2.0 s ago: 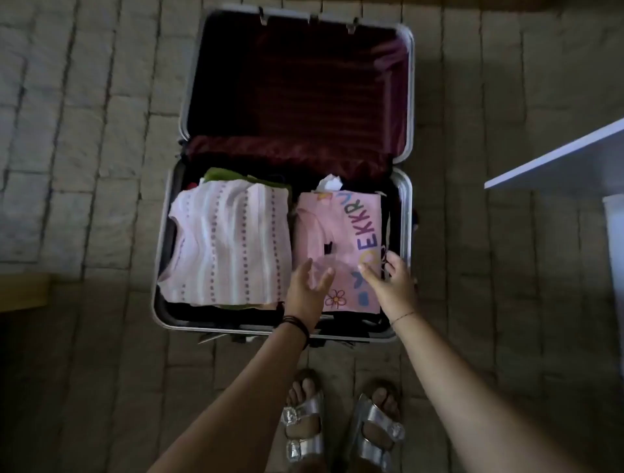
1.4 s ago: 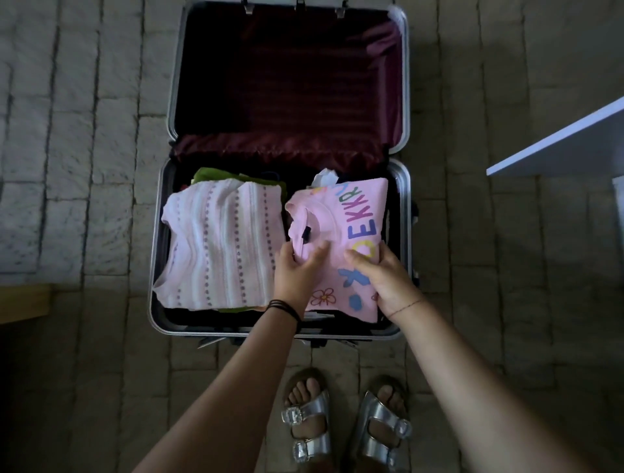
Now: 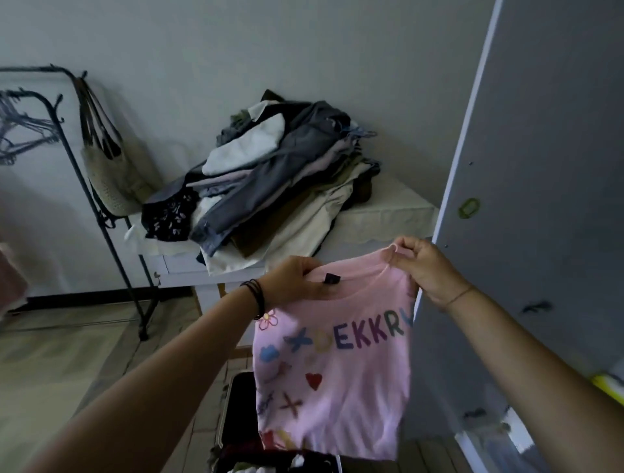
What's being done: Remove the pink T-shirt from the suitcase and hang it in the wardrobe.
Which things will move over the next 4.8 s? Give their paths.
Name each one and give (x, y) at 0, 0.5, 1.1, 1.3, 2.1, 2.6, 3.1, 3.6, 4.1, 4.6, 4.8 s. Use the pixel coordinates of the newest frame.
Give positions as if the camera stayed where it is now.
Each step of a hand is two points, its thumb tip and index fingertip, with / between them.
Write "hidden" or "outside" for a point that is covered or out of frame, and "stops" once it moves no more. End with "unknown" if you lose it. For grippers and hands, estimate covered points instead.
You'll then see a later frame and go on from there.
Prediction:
pink printed T-shirt: (334, 356) (367, 321) (527, 339) (589, 331) outside outside outside outside outside outside outside
left hand: (339, 288)/(329, 285) (349, 251)/(334, 258) (527, 226)/(521, 237) (611, 220)/(597, 231) outside outside outside outside outside outside outside
right hand: (378, 251)/(391, 258) (454, 232)/(460, 244) outside outside outside outside outside outside outside outside outside

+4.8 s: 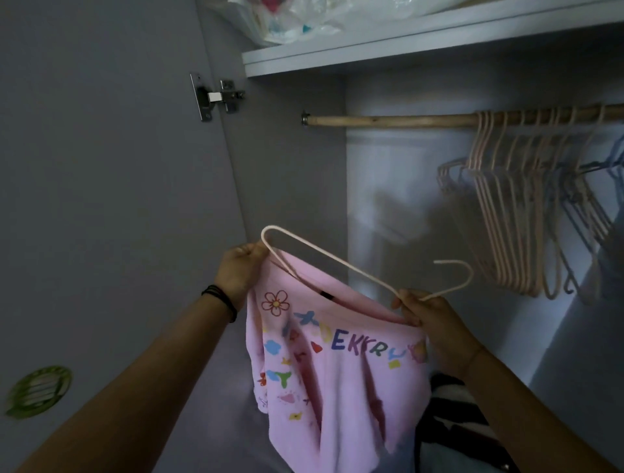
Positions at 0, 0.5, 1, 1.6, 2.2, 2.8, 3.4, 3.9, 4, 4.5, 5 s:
pink printed T-shirt: (336, 375) (355, 374) (367, 396) (355, 383) (365, 383) (355, 385) (353, 375) (347, 372) (349, 371) (385, 356) (380, 352)
pale pink hanger: (375, 302) (390, 303) (364, 283) (334, 257) (346, 260) (331, 253) (352, 247) (345, 243) (343, 245) (355, 240) (355, 214)
left hand: (270, 236)/(274, 257) (261, 234)/(257, 258) (331, 252)/(312, 283) (283, 264)/(289, 267) (295, 266)/(304, 269) (281, 260)/(288, 263) (271, 262)/(275, 270) (265, 255)/(265, 269) (268, 253)/(268, 265) (365, 245)/(361, 273) (377, 232)/(381, 229)
right hand: (399, 288)/(395, 306) (408, 287)/(405, 306) (349, 264)/(352, 283) (404, 266)/(408, 274) (415, 264)/(411, 274) (434, 263)/(435, 264) (417, 252)/(416, 257) (428, 261)/(423, 268) (421, 261)/(427, 276) (420, 281)/(409, 285) (375, 267)/(369, 272)

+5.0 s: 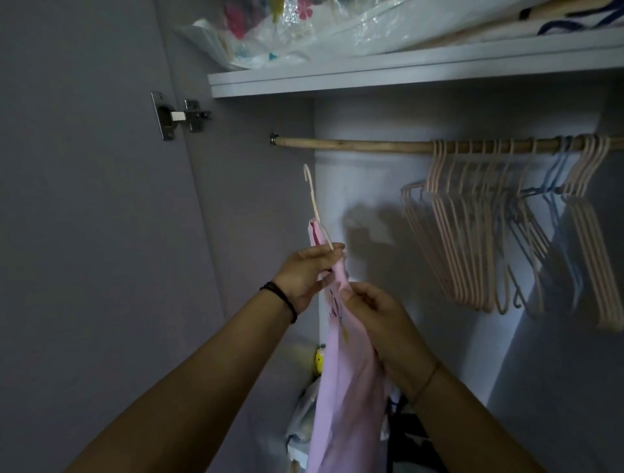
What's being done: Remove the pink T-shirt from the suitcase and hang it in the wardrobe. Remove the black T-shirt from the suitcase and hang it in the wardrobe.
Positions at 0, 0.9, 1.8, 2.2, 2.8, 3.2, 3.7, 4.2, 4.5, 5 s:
pink printed T-shirt: (346, 375) (304, 288) (283, 287) outside stops
pale pink hanger: (322, 234) (297, 168) (289, 190) stops
left hand: (343, 253)/(347, 250) (300, 184)/(306, 184) (259, 240)/(266, 241) (192, 383)/(186, 364) unknown
right hand: (341, 288)/(335, 293) (291, 201)/(290, 213) (267, 254)/(267, 250) (215, 378)/(215, 352) outside outside outside outside outside outside

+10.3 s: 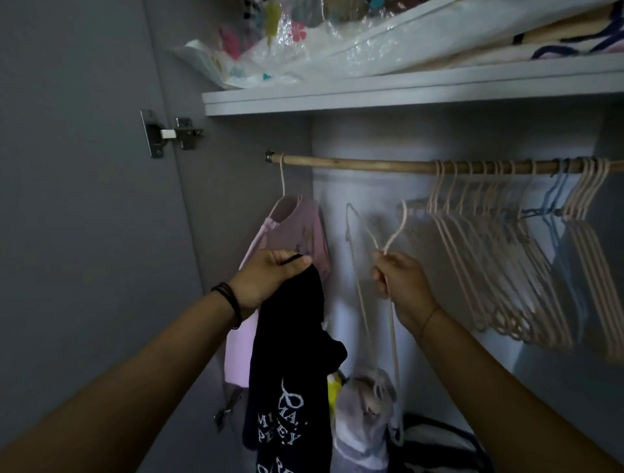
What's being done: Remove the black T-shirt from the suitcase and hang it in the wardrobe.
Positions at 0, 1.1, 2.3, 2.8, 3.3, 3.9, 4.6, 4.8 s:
black T-shirt with white lettering: (291, 375) (237, 470) (260, 438) (291, 460) (305, 459) (290, 439) (294, 451) (288, 449)
pale pink hanger: (378, 288) (330, 291) (313, 352) (315, 344) (316, 323) (291, 312) (292, 317) (279, 310)
left hand: (310, 260)/(313, 273) (250, 320)/(254, 333) (172, 299)/(187, 308) (241, 310)/(235, 336) (242, 339)/(230, 352) (204, 322)/(201, 331) (224, 320)/(210, 346) (209, 316)/(207, 338)
right hand: (375, 254)/(376, 263) (362, 296)/(356, 309) (337, 341)/(341, 368) (305, 318)/(320, 345) (301, 294)/(316, 319) (385, 323)/(378, 326) (406, 320)/(388, 315) (420, 323)/(397, 311)

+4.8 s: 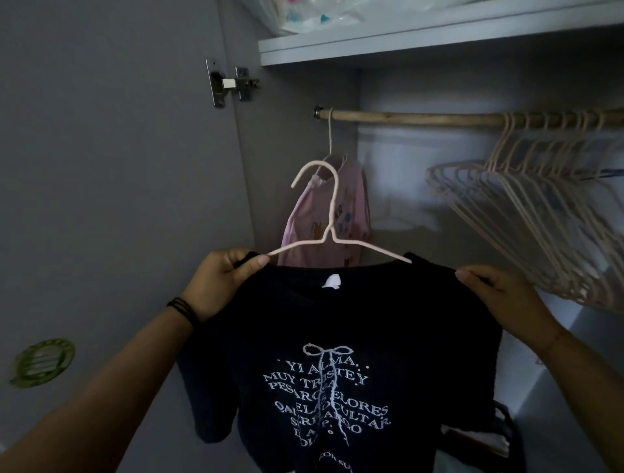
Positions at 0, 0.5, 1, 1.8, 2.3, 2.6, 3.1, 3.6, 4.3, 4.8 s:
black T-shirt with white lettering: (336, 371) (377, 376) (405, 378) (414, 385) (414, 337) (397, 287) (363, 262) (339, 259) (335, 279) (335, 279)
pale pink hanger: (331, 254) (380, 259) (394, 265) (402, 251) (413, 207) (403, 148) (368, 150) (349, 153) (337, 173) hidden
left hand: (267, 255)/(265, 275) (267, 285)/(271, 279) (313, 282)/(300, 258) (438, 287)/(440, 282) (441, 244)/(440, 241) (417, 189)/(423, 184) (374, 181)/(380, 177) (337, 180)/(341, 178) (273, 288)/(281, 276) outside
right hand: (473, 271)/(446, 265) (456, 267)/(443, 280) (472, 283)/(460, 291) (428, 325)/(418, 311) (422, 270)/(412, 272) (392, 223)/(393, 212) (355, 200)/(357, 195) (329, 217)/(336, 204) (294, 291)/(305, 269) outside

